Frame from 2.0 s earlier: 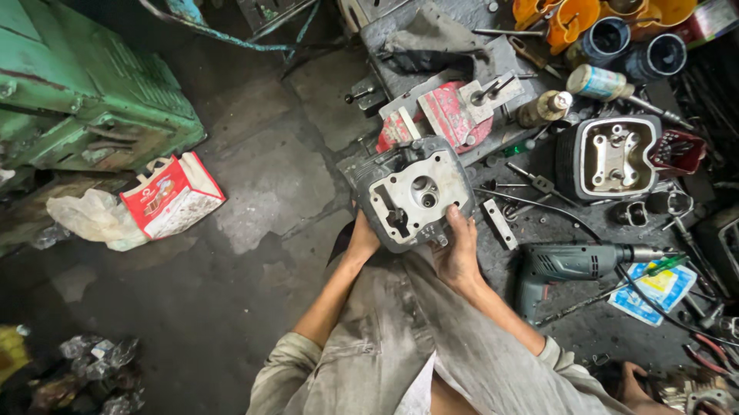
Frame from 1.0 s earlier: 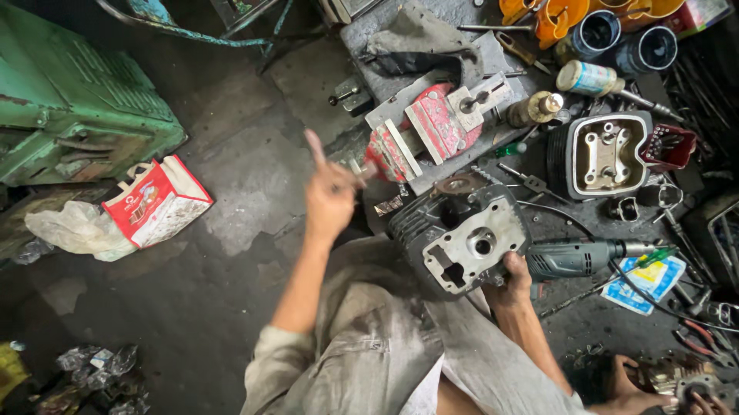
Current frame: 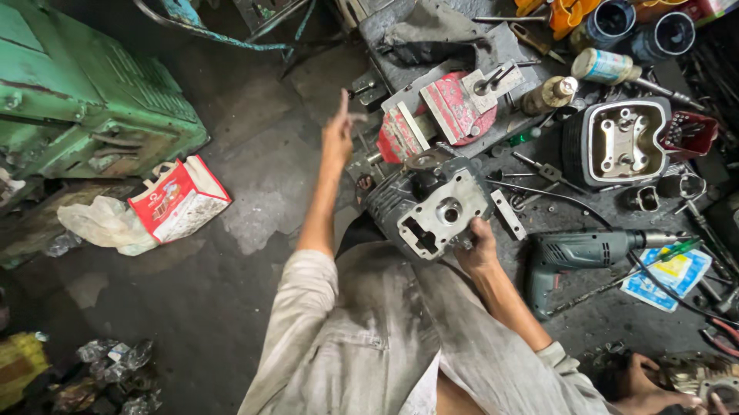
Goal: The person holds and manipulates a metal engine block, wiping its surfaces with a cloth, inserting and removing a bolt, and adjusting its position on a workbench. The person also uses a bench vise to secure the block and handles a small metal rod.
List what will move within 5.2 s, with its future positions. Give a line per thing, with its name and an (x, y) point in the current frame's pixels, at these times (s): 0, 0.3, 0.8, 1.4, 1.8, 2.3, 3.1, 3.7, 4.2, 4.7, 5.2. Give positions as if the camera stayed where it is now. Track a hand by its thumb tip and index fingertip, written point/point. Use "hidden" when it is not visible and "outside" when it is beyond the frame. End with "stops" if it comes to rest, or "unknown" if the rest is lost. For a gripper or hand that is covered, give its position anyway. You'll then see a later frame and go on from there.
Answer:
red bench vise: (436, 118) (442, 121) (437, 133) (440, 121) (438, 124) (444, 126) (443, 129) (460, 128) (438, 132) (444, 130) (465, 127)
steel vise handle: (361, 143) (359, 143) (355, 142) (365, 156) (361, 145) (358, 136) (369, 148) (380, 160) (370, 149) (363, 141) hidden
left hand: (349, 122)/(342, 88) (380, 169)/(383, 162) (339, 100)/(359, 110) (353, 139)/(363, 130) (372, 173)/(384, 177) (340, 109)/(358, 104) (387, 183)/(402, 186) (352, 133)/(368, 125) (381, 185)/(394, 194) (355, 94)/(359, 99) (343, 141)/(357, 131)
right hand: (475, 223)/(461, 206) (472, 218)/(457, 202) (466, 221)/(453, 207) (467, 218)/(448, 201) stops

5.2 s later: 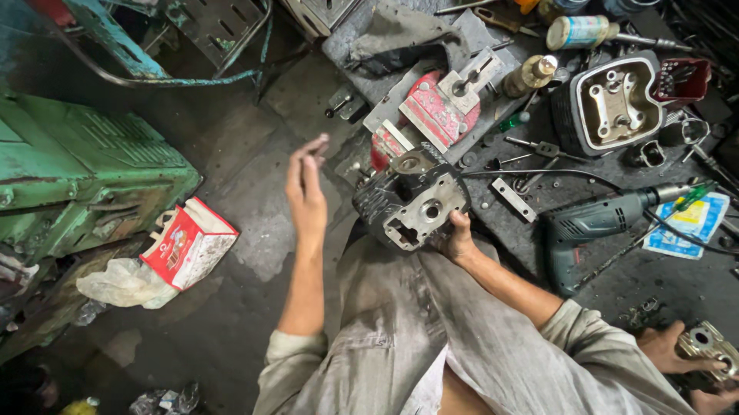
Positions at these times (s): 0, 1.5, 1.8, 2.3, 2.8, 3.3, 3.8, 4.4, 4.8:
metal engine block (cylinder head): (413, 204) (410, 194) (411, 197) (409, 195) (407, 193) (404, 196) (406, 180) stops
red bench vise: (427, 118) (426, 109) (426, 112) (424, 112) (422, 113) (418, 114) (419, 104) stops
left hand: (308, 157)/(320, 143) (359, 155)/(391, 160) (343, 156)/(359, 159) (365, 151)/(380, 160) (313, 93)/(325, 103) (304, 92)/(315, 104) (324, 97)/(330, 113) (327, 108)/(335, 126) (339, 107)/(347, 127)
right hand: (454, 213)/(433, 192) (452, 204)/(428, 188) (452, 205)/(427, 187) (452, 204)/(427, 188) (448, 205)/(424, 188) (445, 204)/(428, 184) (447, 187)/(423, 174) (445, 191)/(423, 174) (442, 185)/(425, 171)

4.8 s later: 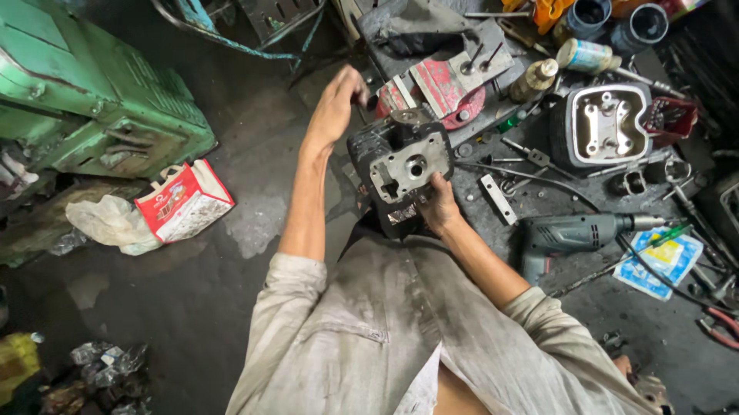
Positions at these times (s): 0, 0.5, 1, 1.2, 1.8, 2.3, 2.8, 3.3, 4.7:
metal engine block (cylinder head): (401, 161) (390, 174) (390, 164) (391, 162) (389, 162) (394, 159) (398, 155) (412, 161) (412, 171)
steel vise handle: (361, 115) (341, 117) hidden hidden hidden hidden hidden hidden (361, 113)
left hand: (351, 73)/(355, 94) (298, 112)/(300, 94) (375, 192)/(353, 165) (374, 189)/(355, 165) (336, 183)/(364, 168) (373, 144)/(375, 141) (399, 187)/(411, 191) (363, 173)/(360, 155) (355, 65)/(347, 86)
right hand: (435, 175)/(422, 163) (434, 185)/(418, 164) (431, 184)/(409, 171) (431, 184)/(410, 167) (428, 180)/(412, 164) (423, 179)/(417, 164) (427, 176)/(423, 161) (438, 185)/(432, 165) (438, 188)/(438, 168)

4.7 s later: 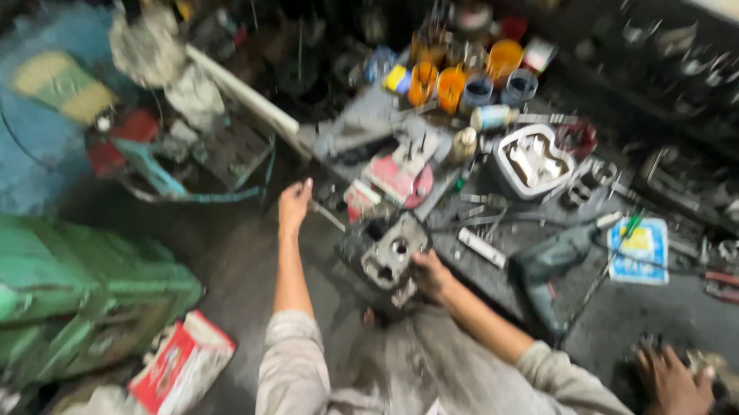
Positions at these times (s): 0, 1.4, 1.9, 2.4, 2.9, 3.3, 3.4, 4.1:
metal engine block (cylinder head): (388, 249) (462, 290) (502, 284) (503, 280) (499, 276) (503, 277) (502, 278) (490, 277)
red bench vise: (387, 187) (405, 178) stops
steel vise handle: (328, 216) (394, 248) stops
grey-green electric drill: (554, 254) (554, 254) (554, 254) (554, 254) (554, 254) (554, 254) (554, 254) (582, 267)
left hand: (311, 181)/(309, 199) (417, 293)/(417, 289) (466, 298)/(470, 260) (468, 293)/(473, 255) (471, 286)/(467, 250) (478, 289)/(462, 254) (478, 290)/(459, 255) (473, 282)/(454, 251)
right hand: (415, 257)/(408, 239) (488, 308)/(485, 293) (508, 307)/(501, 300) (508, 305)/(497, 305) (501, 301)/(496, 302) (526, 309)/(530, 327) (554, 295)/(581, 288) (575, 292)/(616, 276)

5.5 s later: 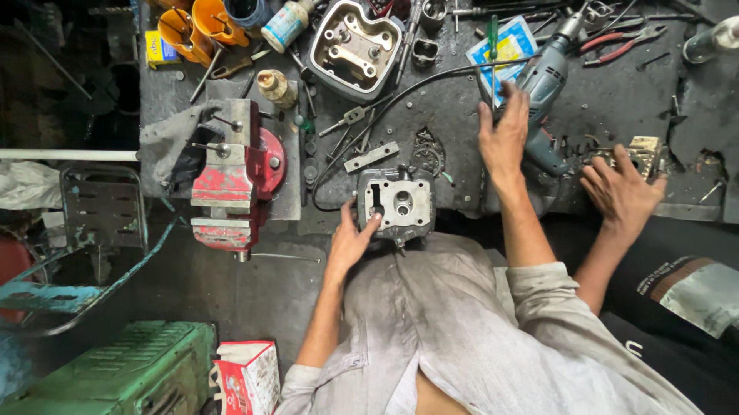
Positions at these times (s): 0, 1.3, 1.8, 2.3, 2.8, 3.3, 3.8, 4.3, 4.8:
metal engine block (cylinder head): (396, 204) (424, 185) (423, 177) (429, 164) (433, 158) (440, 148) stops
grey-green electric drill: (538, 90) (523, 76) stops
grey cloth rag: (176, 145) (176, 145) (176, 145) (176, 145) (144, 126) (4, 158) (225, 281) (331, 222) (272, 306)
small dark metal rod: hidden hidden (422, 85) (462, 38) stops
left hand: (378, 217)/(353, 197) (374, 145)/(382, 130) (405, 96)/(407, 83) (393, 118)/(396, 97) (127, 117)/(112, 97) outside (229, 352)/(171, 291) (322, 320)/(297, 291) (206, 316)/(245, 301)
right hand: (486, 108)/(505, 89) (455, 190)/(466, 156) (454, 179)/(462, 142) (459, 171)/(467, 130) (463, 162)/(483, 126) (363, 227)/(358, 202) (257, 269)/(245, 216) (357, 219)/(349, 207) (284, 382)/(258, 330)

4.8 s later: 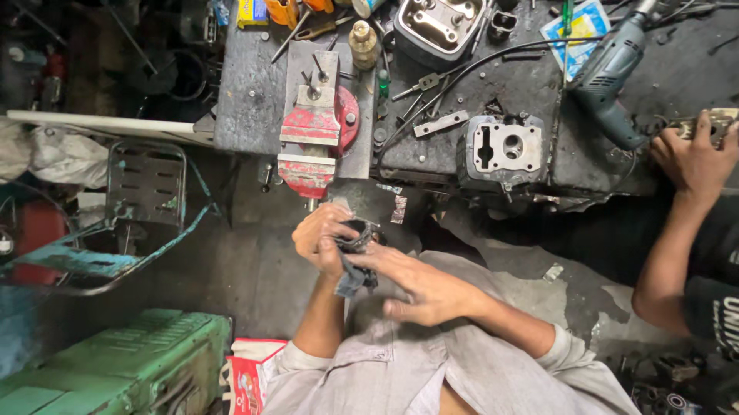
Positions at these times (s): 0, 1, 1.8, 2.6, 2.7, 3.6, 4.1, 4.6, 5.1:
metal engine block (cylinder head): (506, 150) (506, 150) (506, 150) (506, 150) (506, 150) (524, 142) (515, 141) (517, 140) (522, 139)
grey cloth rag: (356, 256) (373, 228) (550, 167) (531, 177) (551, 159) (516, 126) stops
left hand: (324, 233)/(349, 231) (330, 175)/(368, 209) (615, 198)/(593, 152) (572, 125)/(558, 152) (545, 110)/(539, 141) (543, 128)/(551, 105) (538, 121)/(544, 103) (539, 116)/(546, 98) (547, 113)/(552, 94)
right hand: (386, 313)/(360, 262) (483, 269)/(445, 277) (576, 166)/(555, 144) (575, 133)/(554, 135) (620, 117)/(602, 116) outside outside outside outside

